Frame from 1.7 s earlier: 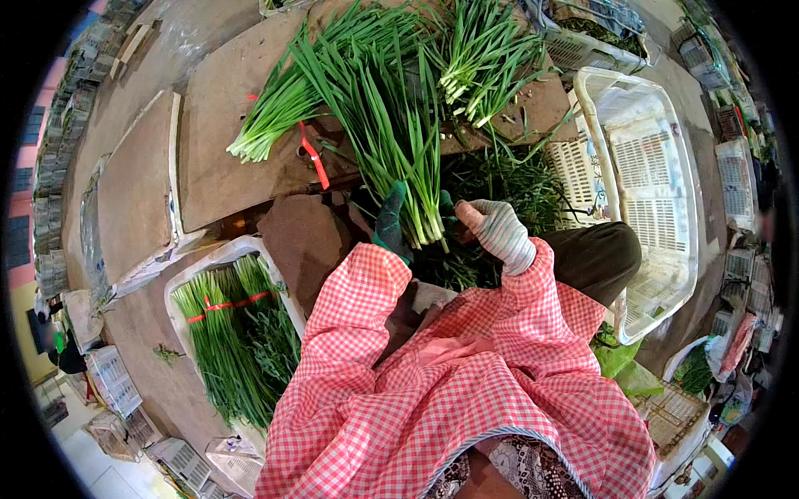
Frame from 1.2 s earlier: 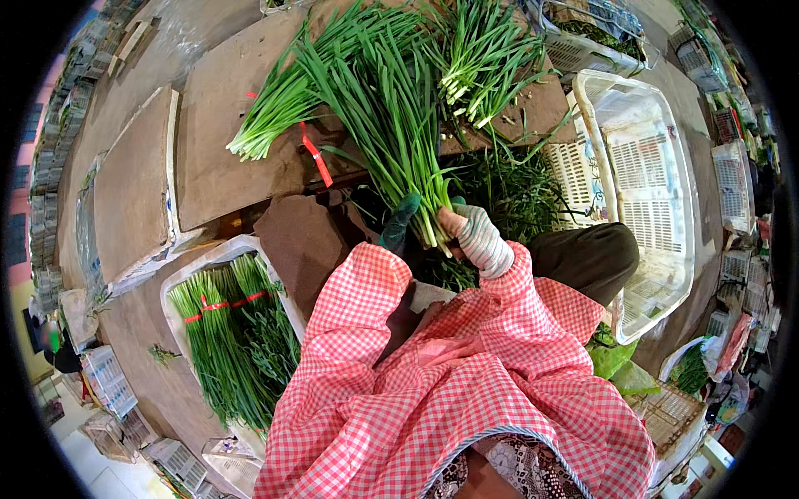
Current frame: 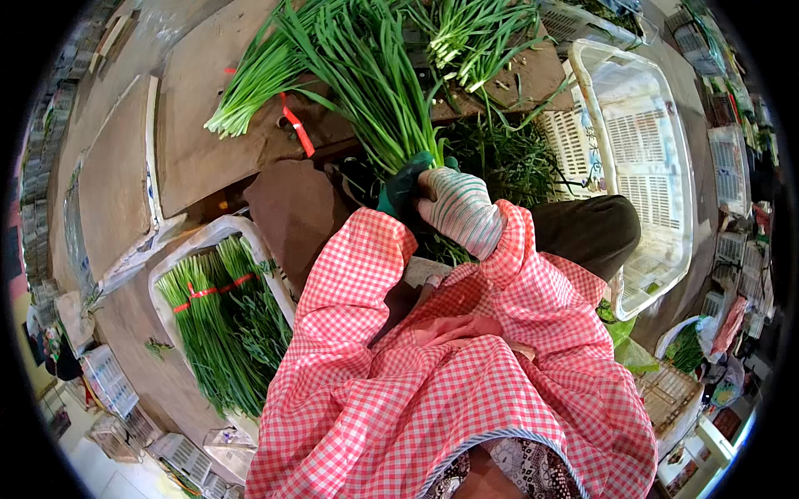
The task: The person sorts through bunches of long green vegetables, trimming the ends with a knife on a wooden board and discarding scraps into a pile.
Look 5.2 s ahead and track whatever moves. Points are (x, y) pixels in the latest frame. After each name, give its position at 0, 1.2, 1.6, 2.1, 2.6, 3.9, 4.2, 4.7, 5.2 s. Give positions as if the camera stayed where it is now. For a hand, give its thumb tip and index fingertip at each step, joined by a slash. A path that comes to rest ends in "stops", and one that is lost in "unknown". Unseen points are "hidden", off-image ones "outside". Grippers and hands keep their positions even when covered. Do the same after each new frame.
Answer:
bunch of long green chives: (375, 94) (400, 53) (323, 67) (286, 82) (300, 77) (346, 64) (352, 54) (348, 65) hidden
large bundle of green chives: (265, 69) (265, 69) (265, 69) (265, 69) (278, 52) (320, 44) (328, 36) (327, 46) (322, 57)
left hand: (423, 157)/(441, 152) (299, 144)/(293, 113) (261, 149)/(257, 130) (230, 146)/(216, 121) (235, 117)/(219, 112) (296, 144)/(260, 93) (288, 142)/(258, 92) (290, 148)/(257, 95) (261, 78)/(253, 67)
right hand: (420, 201)/(425, 189) (409, 24)/(402, 19) (326, 118)/(338, 131) (280, 128)/(277, 122) (291, 126)/(293, 122) (310, 139)/(319, 139) (302, 114)/(300, 116) (371, 49)/(366, 48) (369, 48)/(366, 51)

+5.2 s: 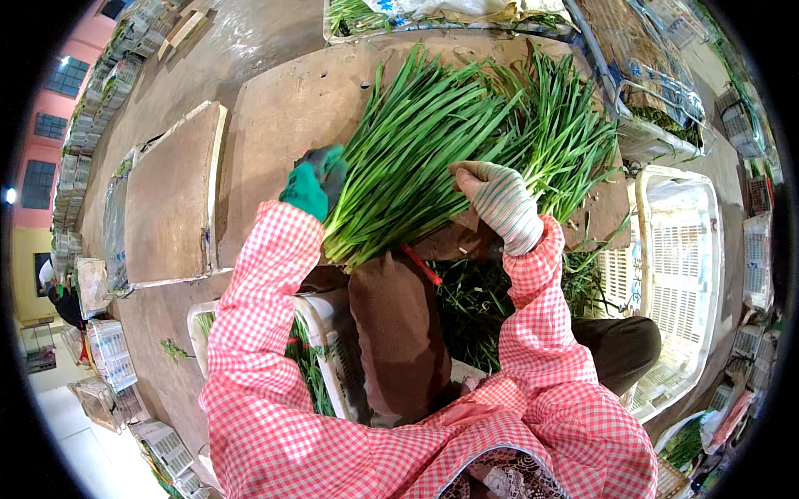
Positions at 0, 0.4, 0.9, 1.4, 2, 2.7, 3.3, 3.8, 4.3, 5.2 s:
bunch of leafy green chives: (562, 135) (562, 135) (562, 135) (562, 135) (562, 135) (562, 135) (560, 148) (569, 161) (620, 268) (659, 98)
left hand: (344, 166)/(336, 148) (352, 128)/(360, 135) (356, 132)/(357, 129) (323, 121)/(334, 117) (131, 231)/(140, 222) (442, 194)/(453, 205) (538, 165)/(496, 143) (543, 216)/(546, 198) (556, 348)/(565, 296) (691, 177)/(678, 124)
right hand: (461, 171)/(456, 168) (437, 162)/(434, 155) (428, 119)/(428, 107) (386, 132)/(384, 112) (355, 183)/(346, 170) (585, 260)/(574, 263) (569, 217)/(563, 206) (571, 254)/(557, 241) (599, 299)/(590, 288) (628, 237)/(627, 202)

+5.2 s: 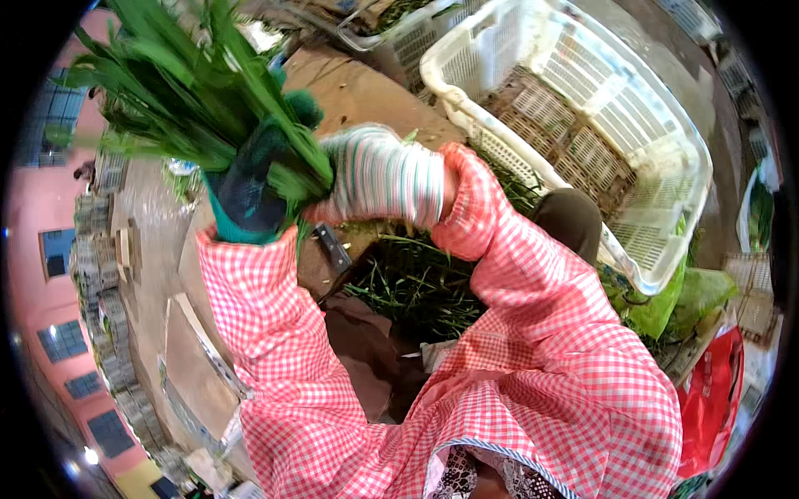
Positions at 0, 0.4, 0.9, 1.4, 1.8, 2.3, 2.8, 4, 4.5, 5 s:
bunch of leafy green chives: (231, 106) (275, 117) (265, 272) (322, 392) (344, 402) (349, 413) (341, 409) (321, 390) (344, 383) (355, 375)
left hand: (264, 131)/(265, 84) (294, 117)/(280, 79) (209, 270)/(209, 229) (265, 414)/(263, 405) (313, 430)/(307, 421) (322, 443)/(316, 435) (292, 450)/(293, 448) (287, 421)/(286, 403) (306, 402)/(308, 387) (311, 398)/(313, 381)
right hand: (309, 216)/(309, 180) (288, 170)/(279, 138) (380, 281)/(391, 267) (432, 334)/(440, 322) (393, 324)/(393, 286) (415, 297)/(424, 295) (479, 236)/(486, 231) (348, 363)/(359, 358) (368, 368)/(372, 350) (430, 277)/(427, 267)

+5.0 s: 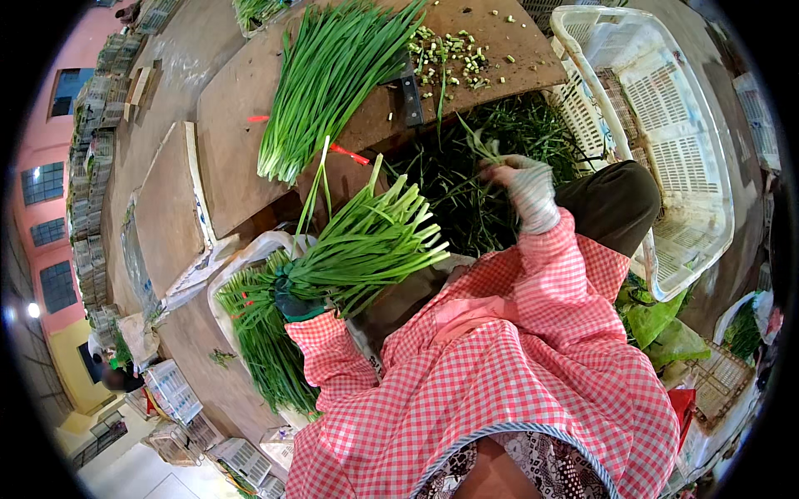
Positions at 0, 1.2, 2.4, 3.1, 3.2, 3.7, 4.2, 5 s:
bunch of leafy green chives: (353, 252) (347, 246) (346, 239) (344, 241) (345, 238) (347, 241) (336, 238) (339, 245)
left hand: (289, 265)/(300, 246) (284, 277)/(282, 252) (284, 277)/(293, 258) (288, 280)/(295, 262) (290, 273)/(298, 258) (289, 278)/(297, 257) (273, 274)/(286, 252) (281, 258)/(293, 239)
right hand: (491, 172)/(489, 164) (413, 199)/(415, 192) (497, 182)/(497, 176) (541, 135)/(545, 124) (516, 154)/(524, 131) (473, 180)/(471, 188) (390, 201)/(393, 208) (389, 219)/(392, 221)

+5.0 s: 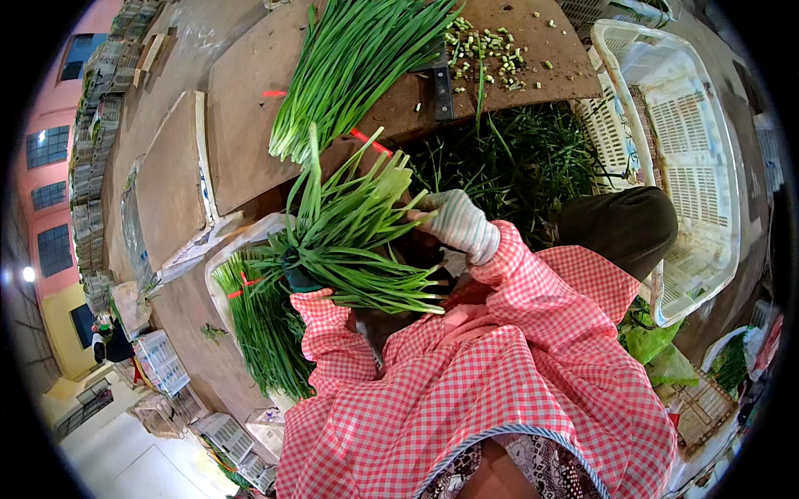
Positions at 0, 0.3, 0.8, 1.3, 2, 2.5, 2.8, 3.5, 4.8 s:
bunch of leafy green chives: (350, 235) (355, 235) (366, 239) (351, 241) (341, 238) (345, 237) (343, 220) (353, 214) (370, 225)
left hand: (287, 242)/(301, 223) (278, 237)/(294, 227) (297, 235)/(298, 227) (282, 242)/(295, 224) (268, 234)/(279, 215) (263, 230)/(276, 210) (267, 224)/(282, 205) stops
right hand: (407, 214)/(409, 216) (466, 167)/(468, 167) (423, 181)/(427, 181) (487, 174)/(490, 149) (457, 212)/(458, 220) (424, 174)/(427, 175) (512, 176)/(524, 180) (472, 174)/(464, 177) (444, 169)/(442, 165)

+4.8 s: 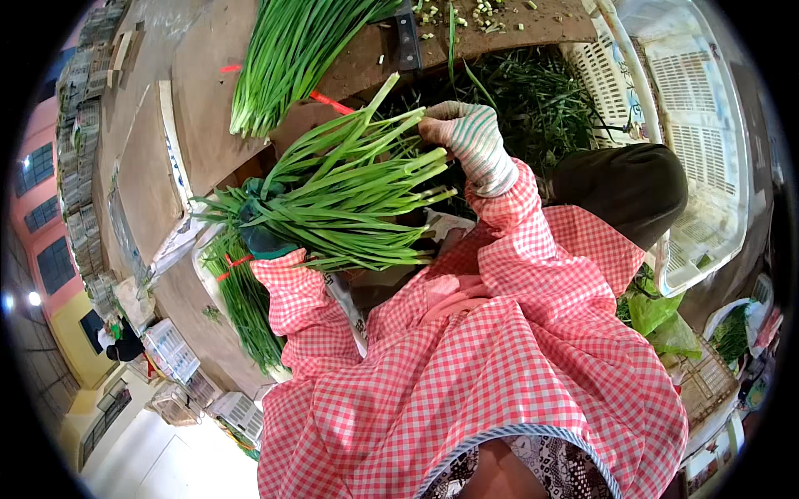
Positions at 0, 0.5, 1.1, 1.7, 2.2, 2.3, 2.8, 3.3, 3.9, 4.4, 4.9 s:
bunch of leafy green chives: (343, 193) (329, 199) (332, 197) (319, 199) (383, 77) (425, 58) (382, 67) (381, 63) (383, 63) (389, 67) (390, 70)
few loose green leaves: hidden (507, 96) outside hidden hidden hidden hidden hidden hidden hidden hidden
left hand: (242, 201)/(257, 183) (246, 205)/(264, 188) (252, 201)/(264, 182) (237, 203)/(235, 184) (246, 79)/(250, 27) (197, 87)/(204, 28) (370, 111)/(419, 92) (357, 111)/(432, 90) (353, 107)/(422, 81) (359, 115)/(401, 83) (361, 106)/(416, 77)
right hand: (419, 125)/(417, 122) (585, 81)/(575, 79) outside (358, 166)/(346, 96) (347, 115)/(345, 85) (394, 65)/(386, 56) (398, 58)/(412, 52) (457, 143)/(465, 152) (460, 154)/(463, 153) (429, 174)/(429, 160) (443, 196)/(444, 189)

